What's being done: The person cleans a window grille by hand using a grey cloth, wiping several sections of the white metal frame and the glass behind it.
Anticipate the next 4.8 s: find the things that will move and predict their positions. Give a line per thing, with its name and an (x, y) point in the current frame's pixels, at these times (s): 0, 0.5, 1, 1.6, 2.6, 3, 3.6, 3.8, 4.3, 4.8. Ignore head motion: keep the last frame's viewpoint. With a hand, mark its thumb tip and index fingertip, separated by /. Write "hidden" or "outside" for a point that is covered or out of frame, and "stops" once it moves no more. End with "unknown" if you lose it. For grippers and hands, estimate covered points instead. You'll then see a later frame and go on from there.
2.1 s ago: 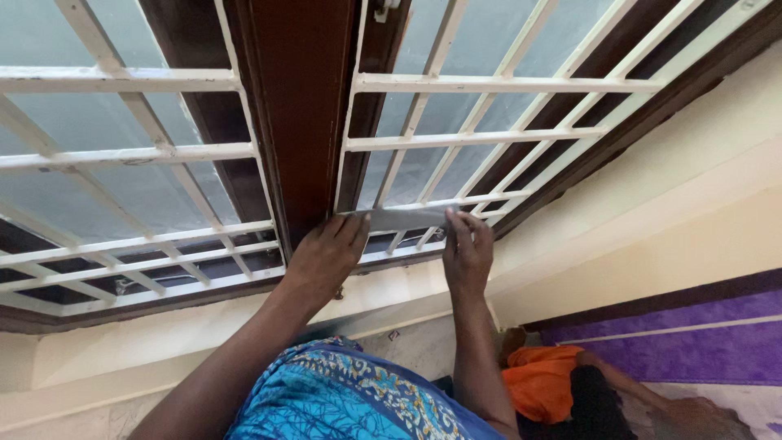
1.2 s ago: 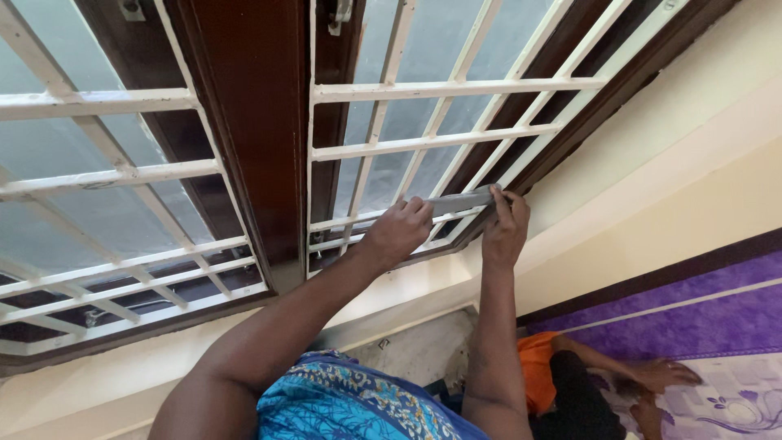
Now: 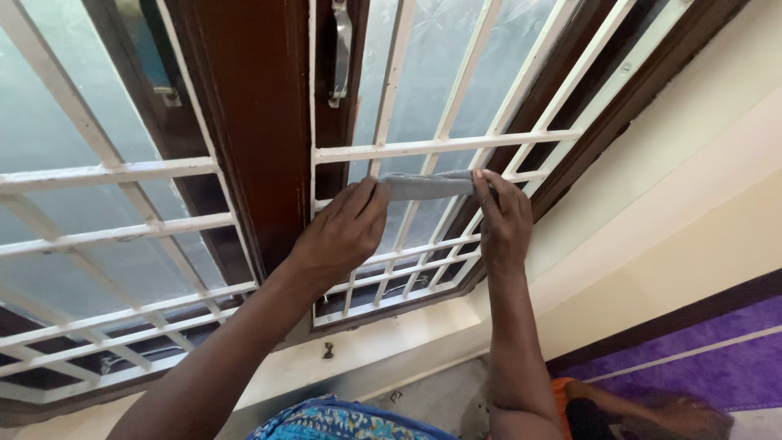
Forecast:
grey cloth: (428, 186) (503, 192) (445, 194) (407, 199) (492, 134) (489, 130) (428, 139) (505, 142) (434, 154) (273, 158)
left hand: (371, 213)/(379, 194) (444, 224)/(455, 208) (386, 230)/(399, 204) (347, 240)/(364, 213) (417, 169)/(447, 137) (424, 160)/(439, 133) (356, 177)/(374, 138) (442, 166)/(456, 142) (366, 184)/(379, 152) (160, 187)/(166, 144)
right hand: (489, 193)/(475, 170) (557, 203)/(550, 179) (506, 205)/(495, 176) (470, 218)/(459, 182) (551, 144)/(548, 120) (547, 146)/(543, 118) (496, 154)/(489, 130) (561, 158)/(554, 135) (498, 164)/(493, 142) (368, 167)/(357, 150)

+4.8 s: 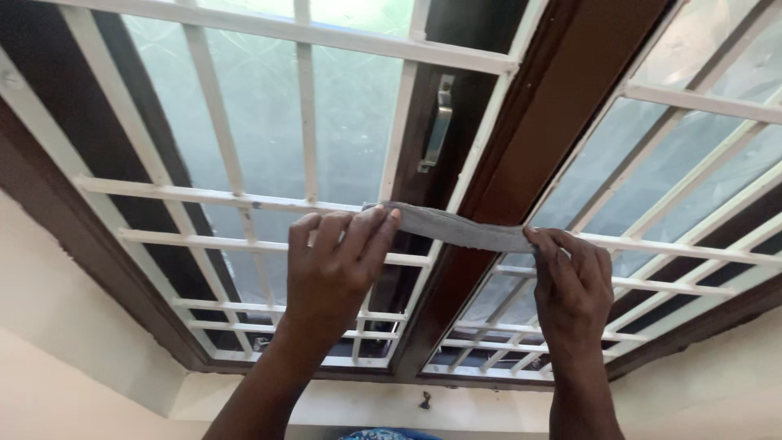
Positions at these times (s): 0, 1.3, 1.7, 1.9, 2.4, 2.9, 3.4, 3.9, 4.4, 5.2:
grey cloth: (458, 230) (191, 216) (285, 239) (260, 249) (144, 244) (238, 265) (261, 270) (120, 259) (275, 273) (227, 308)
left hand: (375, 242)/(390, 212) (81, 233)/(88, 201) (182, 252)/(199, 225) (167, 267)/(190, 241) (50, 260)/(62, 239) (152, 276)/(169, 254) (179, 286)/(196, 254) (38, 277)/(41, 248) (195, 289)/(213, 263) (164, 321)/(171, 298)
right hand: (536, 247)/(531, 231) (309, 245)/(288, 217) (377, 261)/(364, 239) (353, 277)/(327, 249) (242, 277)/(209, 240) (325, 304)/(303, 268) (347, 311)/(324, 267) (206, 293)/(184, 251) (365, 302)/(344, 270) (299, 335)/(276, 307)

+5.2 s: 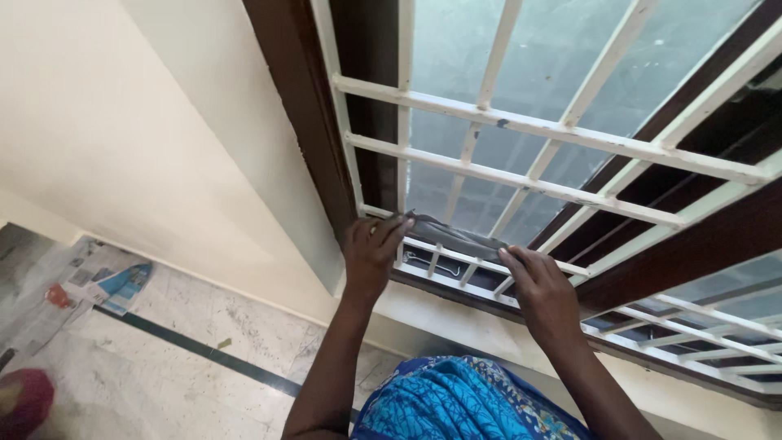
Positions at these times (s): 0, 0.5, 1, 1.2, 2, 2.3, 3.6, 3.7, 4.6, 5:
grey cloth: (455, 238) (443, 234) (518, 263) (470, 245) (507, 278) (518, 283) (497, 277) (513, 283) (427, 249) (514, 278)
left hand: (395, 238)/(408, 218) (383, 239)/(398, 217) (452, 257)/(472, 242) (408, 241)/(425, 226) (452, 272)/(464, 262) (460, 276)/(482, 261) (442, 272)/(456, 256) (461, 277)/(475, 261) (380, 246)/(387, 233) (462, 271)/(473, 255)
right hand: (521, 281)/(505, 249) (507, 275)/(493, 244) (580, 310)/(572, 275) (534, 286)/(522, 255) (559, 314)/(553, 286) (571, 318)/(566, 292) (554, 312)/(547, 287) (568, 317)/(563, 292) (478, 282)/(476, 264) (566, 317)/(563, 297)

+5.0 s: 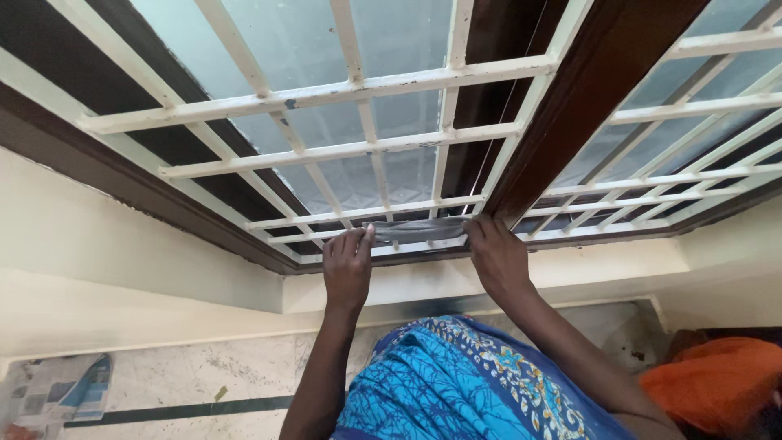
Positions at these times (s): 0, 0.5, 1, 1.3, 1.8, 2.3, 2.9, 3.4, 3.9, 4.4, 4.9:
grey cloth: (418, 230) (387, 220) (284, 229) (303, 228) (401, 219) (329, 224) (323, 167) (380, 154) (375, 156) (376, 159) (380, 167)
left hand: (369, 244)/(371, 226) (327, 239)/(335, 213) (234, 258)/(236, 233) (250, 252)/(250, 233) (343, 233)/(348, 218) (273, 246)/(274, 229) (245, 202)/(252, 176) (309, 176)/(306, 150) (315, 174)/(300, 153) (319, 167)/(306, 155) (336, 191)/(311, 166)
right hand: (478, 246)/(467, 228) (463, 234)/(442, 212) (347, 236)/(331, 216) (373, 234)/(353, 215) (477, 235)/(456, 209) (402, 234)/(384, 212) (428, 171)/(391, 147) (468, 156)/(443, 130) (450, 164)/(440, 135) (440, 167)/(436, 131) (443, 168)/(439, 138)

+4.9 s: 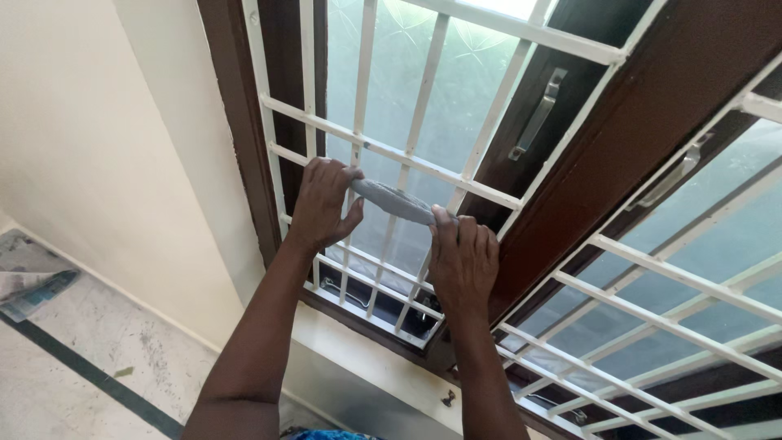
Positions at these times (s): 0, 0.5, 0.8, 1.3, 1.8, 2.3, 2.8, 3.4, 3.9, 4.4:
grey cloth: (395, 203) (394, 194) (382, 183) (330, 157) (399, 192) (411, 195) (326, 166) (432, 212) (322, 166) (415, 204)
left hand: (359, 201)/(356, 175) (351, 186)/(351, 164) (330, 178)/(337, 156) (271, 152)/(292, 129) (344, 183)/(356, 170) (354, 189)/(366, 172) (276, 155)/(285, 142) (371, 197)/(383, 179) (272, 153)/(277, 141) (358, 191)/(367, 172)
right hand: (432, 230)/(439, 208) (433, 222)/(439, 202) (426, 207)/(426, 191) (378, 190)/(374, 168) (448, 228)/(443, 205) (458, 227)/(457, 208) (377, 207)/(365, 180) (483, 251)/(483, 239) (373, 207)/(361, 181) (468, 246)/(464, 232)

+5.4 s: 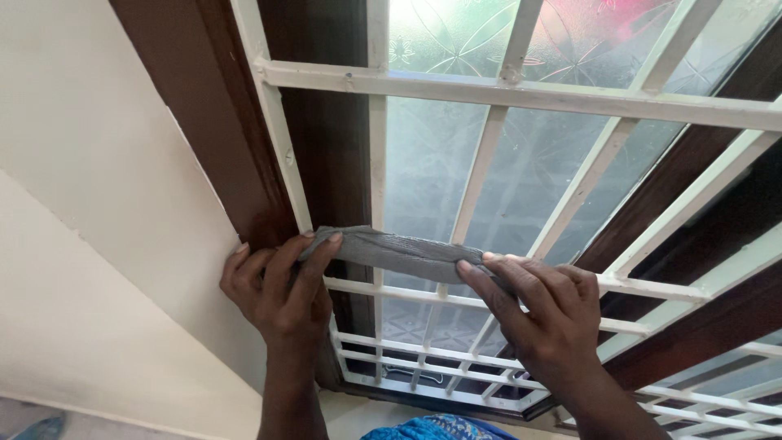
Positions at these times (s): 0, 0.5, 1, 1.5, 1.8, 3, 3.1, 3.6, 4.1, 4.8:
grey cloth: (402, 254) (541, 267) (517, 262) (422, 254) (520, 273) (398, 293) (399, 295) (540, 318) (493, 341) (398, 344)
left hand: (318, 253)/(334, 240) (454, 263)/(476, 252) (428, 260)/(445, 248) (336, 253)/(356, 239) (433, 276)/(457, 265) (325, 303)/(341, 282) (326, 303)/(341, 285) (463, 322)/(487, 307) (430, 342)/(450, 330) (340, 354)/(356, 333)
right hand: (492, 291)/(468, 266) (627, 304)/(615, 288) (610, 297)/(591, 277) (511, 302)/(498, 272) (607, 311)/(595, 295) (472, 327)/(451, 300) (473, 331)/(450, 304) (617, 349)/(603, 337) (557, 372)/(543, 352) (463, 377)/(441, 351)

